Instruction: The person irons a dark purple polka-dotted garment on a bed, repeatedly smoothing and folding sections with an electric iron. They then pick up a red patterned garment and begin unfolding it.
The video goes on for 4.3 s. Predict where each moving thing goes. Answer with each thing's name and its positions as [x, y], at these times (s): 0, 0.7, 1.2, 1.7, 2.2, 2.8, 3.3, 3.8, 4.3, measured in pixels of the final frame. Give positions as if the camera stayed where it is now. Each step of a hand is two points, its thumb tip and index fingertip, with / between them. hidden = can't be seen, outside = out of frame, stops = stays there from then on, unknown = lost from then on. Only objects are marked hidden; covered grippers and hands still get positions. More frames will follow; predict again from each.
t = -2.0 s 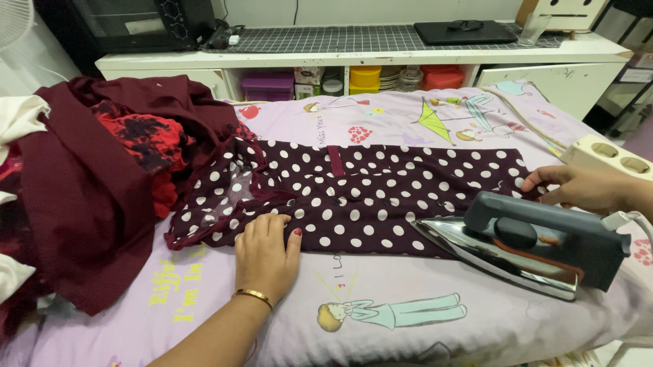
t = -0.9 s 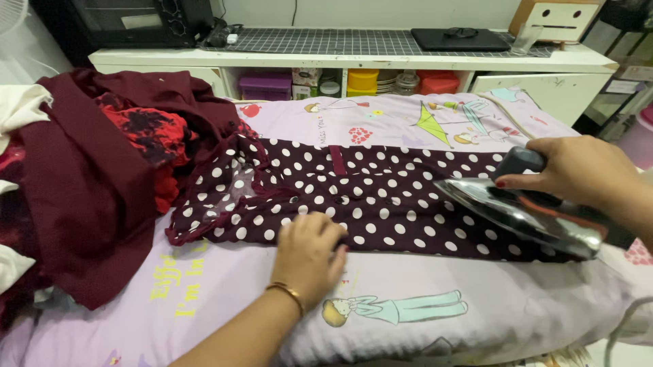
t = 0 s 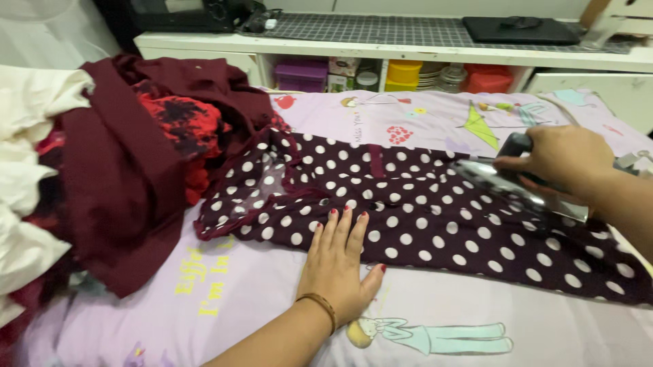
dark grey electric iron: [531, 186] [615, 255] outside outside outside [590, 292] [583, 306] [580, 308] [468, 259]
dark purple polka-dot garment: [398, 209] [398, 209] [398, 209] [398, 209] [398, 209] [398, 209] [398, 209] [398, 209] [360, 213]
left hand: [379, 266]/[359, 214] [367, 255]/[339, 206] [380, 264]/[371, 228] [463, 302]/[461, 275] [461, 300]/[460, 259] [347, 239]/[321, 199] [289, 225]/[256, 195] [276, 225]/[245, 199] [242, 245]/[228, 224]
right hand: [496, 170]/[537, 161] [594, 218]/[634, 208] [627, 242]/outside [618, 246]/outside [609, 244]/outside [556, 241]/[604, 243] [546, 247]/[592, 252] [534, 245]/[581, 250] [428, 231]/[464, 214]

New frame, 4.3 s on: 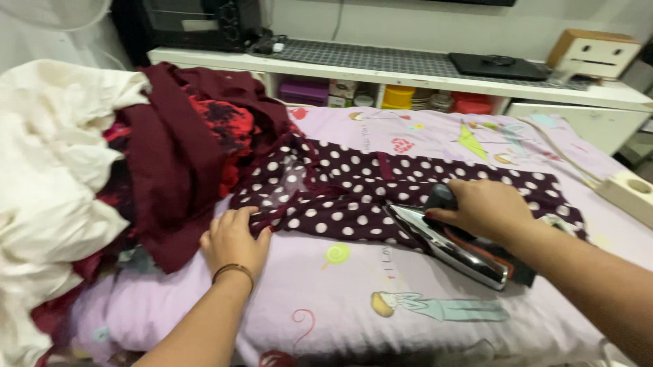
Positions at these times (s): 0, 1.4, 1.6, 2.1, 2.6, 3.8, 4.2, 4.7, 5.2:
dark grey electric iron: [464, 243] [457, 236] [455, 238] [384, 209] [336, 223] [382, 205] [364, 191] [348, 193] [359, 198]
dark purple polka-dot garment: [380, 194] [358, 189] [363, 189] [325, 166] [396, 174] [454, 176] [418, 226] [404, 225] [415, 229]
left hand: [267, 230]/[256, 211] [287, 221]/[295, 207] [302, 211]/[295, 211] [263, 218]/[257, 218] [256, 220]/[243, 218] [305, 175]/[296, 178] [299, 185]/[289, 186] [296, 190]/[286, 186] [302, 186]/[297, 181]
right hand: [431, 217]/[460, 205] [432, 206]/[448, 188] [434, 212]/[452, 200] [361, 184]/[380, 171] [306, 202]/[329, 190] [353, 174]/[376, 169] [331, 164]/[359, 160] [313, 168]/[337, 163] [328, 171]/[353, 162]

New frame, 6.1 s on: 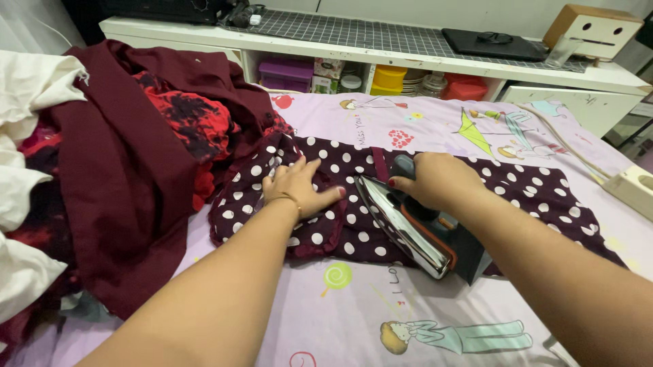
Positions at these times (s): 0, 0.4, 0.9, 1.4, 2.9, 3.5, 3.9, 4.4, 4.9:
dark grey electric iron: [423, 224] [390, 196] [361, 218] [369, 217] [373, 209] [296, 206] [305, 213] [286, 241] [312, 247]
dark purple polka-dot garment: [352, 209] [334, 223] [421, 182] [290, 196] [295, 200] [367, 225] [382, 169] [359, 174] [370, 176]
left hand: [335, 190]/[317, 160] [250, 157]/[256, 158] [256, 221]/[240, 216] [254, 235]/[232, 228] [248, 228]/[228, 222] [236, 238]/[232, 233] [252, 251]/[243, 238] [235, 273]/[203, 241] [218, 264]/[201, 248]
right hand: [395, 185]/[422, 179] [358, 154]/[392, 148] [322, 176]/[350, 171] [321, 169]/[342, 154] [348, 179]/[363, 163] [257, 176]/[278, 165] [267, 183]/[287, 171] [241, 207]/[265, 194] [267, 214]/[283, 198]

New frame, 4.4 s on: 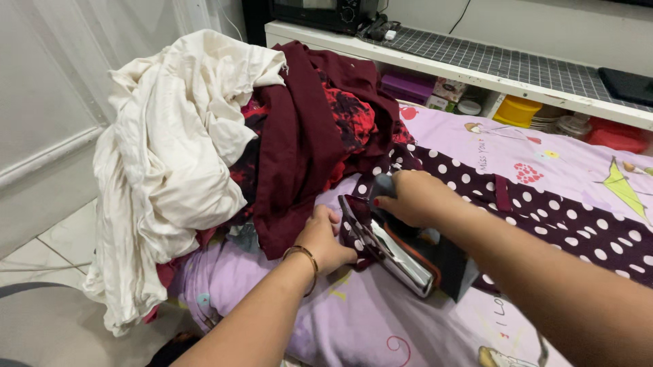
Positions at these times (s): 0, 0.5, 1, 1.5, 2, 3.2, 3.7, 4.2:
dark grey electric iron: [408, 243] [434, 258] [453, 207] [495, 253] [503, 262] outside outside outside
dark purple polka-dot garment: [500, 202] [514, 206] [481, 257] [444, 196] [569, 225] [572, 263] [572, 263] [563, 254]
left hand: [355, 256]/[334, 221] [345, 243]/[334, 225] [375, 245]/[366, 220] [390, 252]/[382, 240] [391, 234]/[377, 234] [507, 286]/[499, 239] [481, 261]/[474, 222] [440, 251]/[427, 233]
right hand: [378, 201]/[398, 197] [399, 214]/[413, 205] [426, 169]/[448, 168] [458, 209]/[482, 206] [469, 217]/[494, 214] outside outside [628, 315]/[638, 297]

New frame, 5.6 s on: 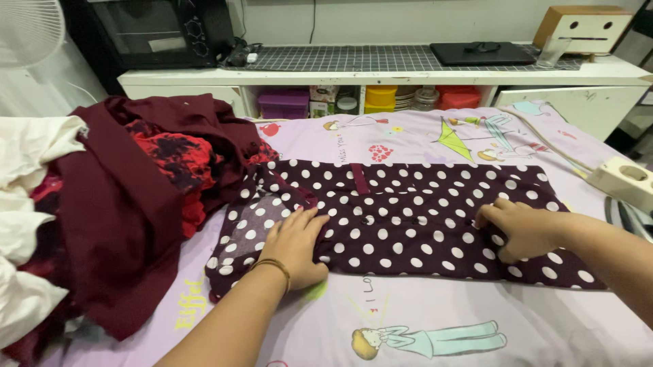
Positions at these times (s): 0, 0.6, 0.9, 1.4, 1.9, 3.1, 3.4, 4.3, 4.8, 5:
dark purple polka-dot garment: [393, 219] [394, 224] [400, 221] [396, 225] [398, 129] [388, 250] [398, 257] [382, 254] [300, 268] [305, 262]
left hand: [319, 268]/[324, 218] [304, 214]/[249, 188] [314, 222]/[294, 200] [325, 229]/[301, 214] [298, 159]/[286, 126] [205, 276]/[191, 272] [225, 251]/[220, 237] [259, 226]/[262, 221] [227, 214]/[265, 227] [260, 250]/[270, 240]
right hand: [501, 249]/[481, 222] [490, 209]/[516, 203] [496, 222]/[500, 215] [499, 234]/[498, 221] [498, 149]/[502, 133] [485, 260]/[493, 231] [455, 275]/[465, 254] [507, 230]/[520, 236] [345, 187]/[350, 199] [374, 235]/[391, 244]

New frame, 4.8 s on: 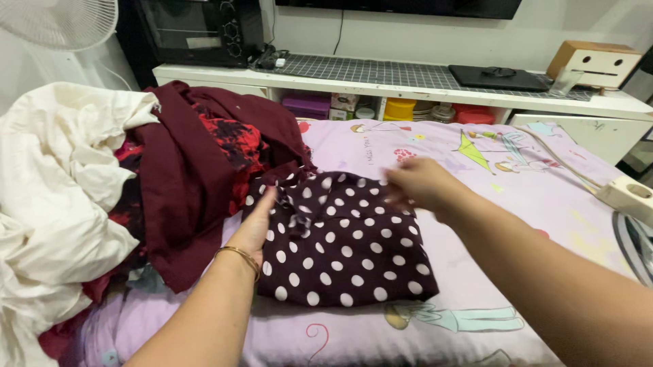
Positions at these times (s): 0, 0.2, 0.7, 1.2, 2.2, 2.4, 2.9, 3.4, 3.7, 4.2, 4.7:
dark grey electric iron: [637, 245] [637, 245] [637, 245] [637, 245] outside [595, 248] [507, 238] [526, 258] [525, 238] [442, 280] [427, 264]
dark purple polka-dot garment: [342, 243] [342, 241] [460, 266] [449, 268] [481, 261] [460, 261] [439, 263] [448, 258] [450, 261] [390, 265] [390, 265]
left hand: [279, 190]/[308, 206] [303, 227]/[309, 220] [417, 262]/[410, 249] [402, 235]/[400, 230] [409, 239]/[393, 222] [394, 225]/[372, 212] [394, 222]/[384, 224] [395, 217]/[385, 217] [389, 227]/[385, 223] [359, 233]/[352, 228] [350, 259]/[343, 263]
right hand: [386, 175]/[387, 188] [403, 225]/[418, 235] [520, 226]/[532, 210] [431, 169]/[426, 176] outside [580, 202]/[603, 201] [488, 196]/[501, 195] [524, 215]/[544, 215] [511, 196]/[530, 198] [427, 219]/[449, 225] [403, 212]/[423, 210]

